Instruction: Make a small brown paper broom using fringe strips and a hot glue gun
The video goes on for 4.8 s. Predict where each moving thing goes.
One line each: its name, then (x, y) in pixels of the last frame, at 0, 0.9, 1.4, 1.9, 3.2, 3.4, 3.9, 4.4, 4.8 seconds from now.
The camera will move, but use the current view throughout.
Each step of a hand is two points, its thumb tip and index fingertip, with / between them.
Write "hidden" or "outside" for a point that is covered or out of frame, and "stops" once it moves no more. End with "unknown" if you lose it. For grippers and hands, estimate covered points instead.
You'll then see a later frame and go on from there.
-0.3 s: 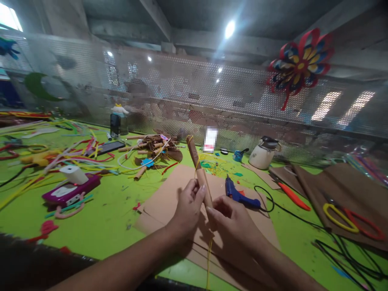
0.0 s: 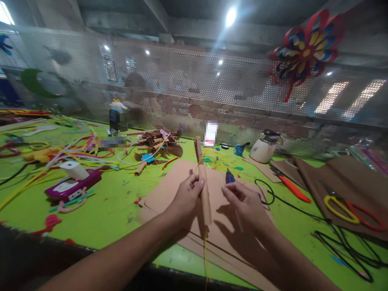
brown paper broom with yellow string: (202, 179) (190, 192) (193, 222) (194, 219) (197, 215) (196, 215) stops
left hand: (209, 181)/(209, 184) (205, 198)/(202, 200) (196, 223)/(196, 233) (193, 224)/(192, 227) (193, 214)/(195, 219) (192, 214)/(193, 221) (189, 213)/(189, 221) stops
right hand: (220, 193)/(222, 199) (211, 216)/(210, 219) (209, 223)/(211, 234) (208, 225)/(210, 236) (220, 232)/(214, 238) (218, 231)/(211, 234) (220, 227)/(221, 237) (221, 225)/(217, 231) (216, 225)/(213, 229)

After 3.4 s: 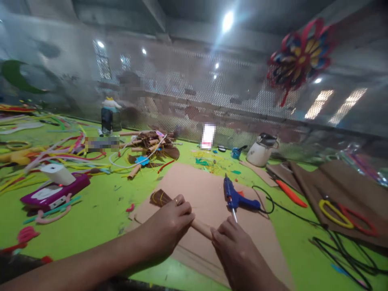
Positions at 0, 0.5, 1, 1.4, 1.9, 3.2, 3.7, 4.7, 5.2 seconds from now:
brown paper broom with yellow string: (195, 222) (192, 222) (192, 221) (191, 222) (192, 221) (194, 220) (194, 220) (201, 199) (210, 182)
left hand: (190, 222)/(191, 229) (187, 220)/(187, 229) (188, 217)/(187, 226) (189, 218)/(186, 227) (189, 219)/(186, 227) (195, 219)/(197, 223) (196, 220)/(198, 222) (202, 198)/(215, 194) (221, 217)/(224, 221)
right hand: (219, 239)/(210, 243) (220, 234)/(221, 245) (221, 233)/(216, 239) (216, 232)/(213, 237) (217, 238)/(213, 241) (223, 241)/(224, 249) (223, 238)/(222, 244) (233, 222)/(229, 223) (238, 222)/(231, 229)

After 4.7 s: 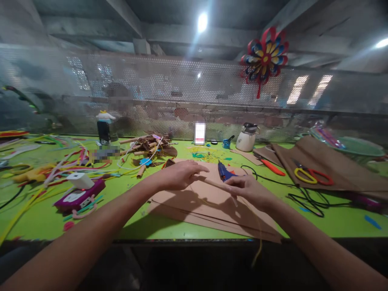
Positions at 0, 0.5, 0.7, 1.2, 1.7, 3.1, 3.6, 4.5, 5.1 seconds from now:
brown paper broom with yellow string: (200, 178) (204, 163) (202, 168) (201, 150) (199, 163) (207, 183) (209, 210) (201, 238) (217, 269)
left hand: (200, 176)/(210, 172) (215, 183)/(218, 187) (211, 177)/(215, 176) (209, 168)/(211, 167) (206, 170)/(206, 167) (209, 203)/(209, 210) (203, 247)/(211, 249) outside/(192, 265) outside
right hand: (225, 188)/(223, 192) (227, 185)/(223, 192) (222, 188)/(219, 197) (212, 195)/(200, 195) (224, 192)/(220, 198) (224, 168)/(215, 173) (234, 186)/(232, 187) outside outside

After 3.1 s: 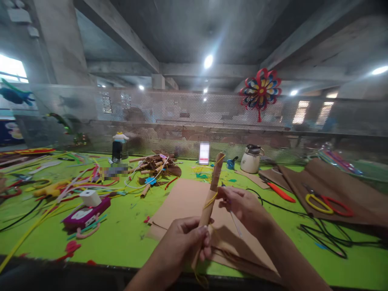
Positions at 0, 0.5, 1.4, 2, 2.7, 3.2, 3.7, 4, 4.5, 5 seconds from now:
brown paper broom with yellow string: (209, 206) (209, 236) (201, 268) outside outside outside outside outside outside (202, 262)
left hand: (210, 228)/(211, 237) (202, 278)/(211, 283) outside outside unknown
right hand: (225, 191)/(217, 196) (234, 210)/(232, 211) unknown

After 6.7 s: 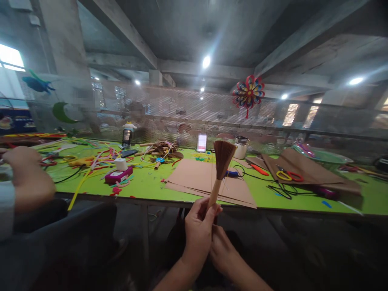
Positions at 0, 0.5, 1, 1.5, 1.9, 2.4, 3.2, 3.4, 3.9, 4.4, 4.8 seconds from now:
brown paper broom with yellow string: (216, 189) (210, 189) (216, 188) (222, 185) (214, 184) (185, 179) (204, 186) (206, 174) (209, 174) (205, 174) (205, 179)
blue hot glue gun: (232, 173) (232, 173) (232, 173) (232, 173) (232, 173) (232, 173) (232, 173) (232, 173) (232, 173) (224, 145) (225, 145)
left hand: (216, 204)/(212, 201) (214, 207)/(210, 208) (210, 208)/(211, 205) (209, 205)/(212, 196) (211, 223)/(209, 202) (212, 201)/(216, 197) (198, 185)/(197, 190) (205, 171)/(201, 178) (210, 174)/(207, 182) (204, 173)/(205, 178) (205, 179)/(205, 182)
right hand: (200, 230)/(197, 232) (200, 239)/(195, 254) (218, 205)/(214, 203) (210, 192)/(207, 200) (211, 192)/(211, 201) (216, 200)/(214, 203) (225, 208)/(217, 207) (235, 192)/(231, 196) (241, 169)/(239, 172) (229, 170)/(228, 169) (229, 168)/(228, 167)

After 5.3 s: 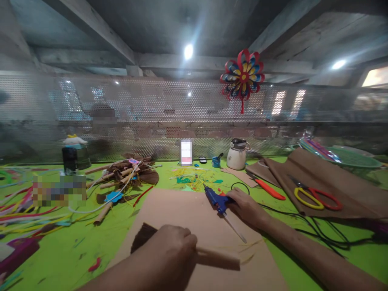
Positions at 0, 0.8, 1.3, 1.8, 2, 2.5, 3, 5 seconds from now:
brown paper broom with yellow string: (196, 254) (189, 245) (189, 243) (190, 242) (189, 241) (187, 242) (188, 239) (186, 248)
blue hot glue gun: (218, 200) (230, 174) (221, 183) (225, 195) (224, 193) stops
left hand: (189, 261)/(188, 270) (189, 243)/(187, 256) (188, 243)/(188, 253) (188, 241)/(187, 254) (186, 242)/(186, 252) (188, 241)/(187, 250) (188, 241)/(187, 256) (186, 249)/(183, 260)
right hand: (229, 203)/(226, 202) (233, 180)/(233, 176) (229, 190)/(228, 188) (239, 197)/(233, 194) (237, 195)/(230, 190) (222, 241)/(212, 217) (224, 235)/(228, 241) (252, 188)/(251, 184)

